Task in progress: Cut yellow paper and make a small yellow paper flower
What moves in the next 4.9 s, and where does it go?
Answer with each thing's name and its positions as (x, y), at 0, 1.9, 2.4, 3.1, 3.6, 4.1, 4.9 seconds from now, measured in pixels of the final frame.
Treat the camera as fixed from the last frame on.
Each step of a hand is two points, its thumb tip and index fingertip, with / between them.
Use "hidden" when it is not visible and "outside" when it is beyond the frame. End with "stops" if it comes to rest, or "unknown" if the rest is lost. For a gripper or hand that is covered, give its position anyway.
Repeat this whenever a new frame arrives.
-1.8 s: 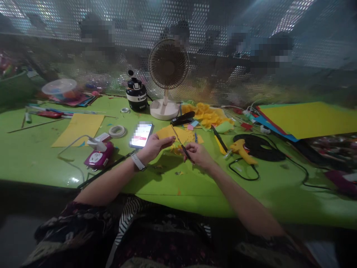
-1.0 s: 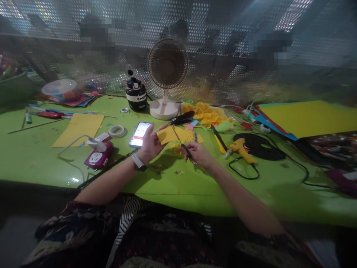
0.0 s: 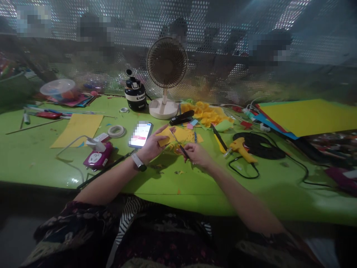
black-handled scissors: (181, 147) (202, 132) (204, 135) stops
small yellow paper piece: (166, 138) (161, 163) stops
blue-handled quilling tool: (196, 137) hidden (198, 136) (208, 128) (197, 139) (195, 142) (194, 145)
left hand: (169, 137)/(169, 124) (174, 145)/(174, 146) (175, 147)/(176, 148) (173, 147)/(173, 148) (177, 144)/(175, 144) (179, 146)/(176, 146) (178, 140)/(175, 147)
right hand: (175, 150)/(183, 154) (194, 140)/(195, 138) (196, 139)/(196, 138) (204, 131)/(205, 129) (186, 140)/(187, 140) (184, 145)/(184, 144) (185, 144)/(181, 144)

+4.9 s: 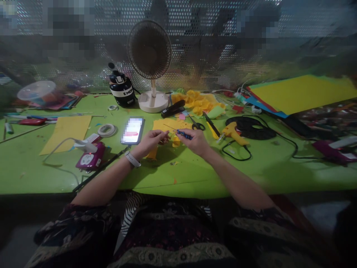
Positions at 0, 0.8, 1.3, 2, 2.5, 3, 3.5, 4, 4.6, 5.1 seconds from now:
thin yellow paper strip: (170, 132) (171, 130) (172, 134) (172, 135) (174, 140) (175, 141) (175, 140) (172, 136) (169, 131) (170, 132)
blue-handled quilling tool: (185, 135) (184, 135) (184, 136) (184, 138) (182, 137) (184, 134) (187, 131) (188, 129) (177, 137) (176, 138)
left hand: (170, 132)/(168, 139) (169, 133)/(170, 133) (171, 133)/(174, 139) (172, 137)/(171, 139) (176, 145)/(176, 146) (176, 144)/(175, 146) (175, 143)/(175, 144) (171, 137)/(171, 138) (169, 133)/(167, 132) (169, 134)/(167, 133)
right hand: (176, 135)/(173, 135) (178, 135)/(174, 133) (178, 137)/(172, 133) (175, 138)/(172, 135) (172, 138)/(178, 141) (173, 132)/(183, 139) (177, 129)/(186, 137) (178, 127)/(185, 133) (172, 136)/(173, 141) (172, 136)/(173, 142)

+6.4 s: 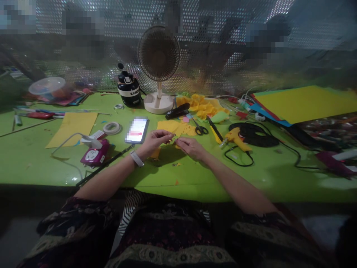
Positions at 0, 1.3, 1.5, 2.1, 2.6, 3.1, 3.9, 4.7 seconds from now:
right hand: (175, 142)/(180, 149) (172, 143)/(174, 140) (175, 140)/(175, 140) (173, 142)/(174, 141) (174, 141)/(174, 141) (175, 139)/(174, 141) (175, 139)/(174, 143) (171, 143)/(178, 145)

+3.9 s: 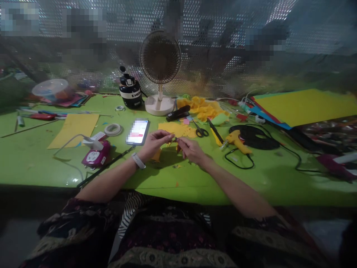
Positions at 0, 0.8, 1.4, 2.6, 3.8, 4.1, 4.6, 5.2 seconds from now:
blue-handled quilling tool: (182, 143) (182, 144) (181, 144) (181, 144) (187, 138) (186, 142) (188, 140) (194, 135)
left hand: (173, 137)/(171, 136) (172, 135)/(170, 136) (171, 133)/(170, 134) (170, 132)/(169, 133) (174, 138)/(172, 142) (176, 142)/(173, 146) (173, 135)/(174, 143) (177, 141)/(176, 142)
right hand: (176, 141)/(175, 145) (172, 145)/(179, 147) (172, 147)/(179, 149) (173, 146)/(178, 148) (183, 142)/(178, 137) (178, 146)/(176, 141) (177, 142)/(181, 143) (182, 134)/(185, 137)

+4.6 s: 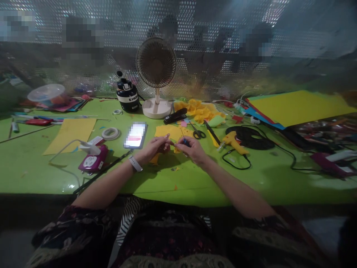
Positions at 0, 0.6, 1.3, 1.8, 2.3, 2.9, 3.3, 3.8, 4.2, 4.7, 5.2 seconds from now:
blue-handled quilling tool: (185, 142) (191, 138) (182, 142) stops
left hand: (171, 138)/(172, 146) (175, 144)/(174, 145) (172, 140)/(172, 139) (172, 142)/(171, 140) stops
right hand: (174, 145)/(179, 146) (179, 137)/(183, 139) (176, 140)/(178, 146) (175, 141)/(178, 148) (176, 141)/(178, 148) (175, 143)/(176, 148) (174, 144)/(175, 150) (175, 143)/(174, 148) stops

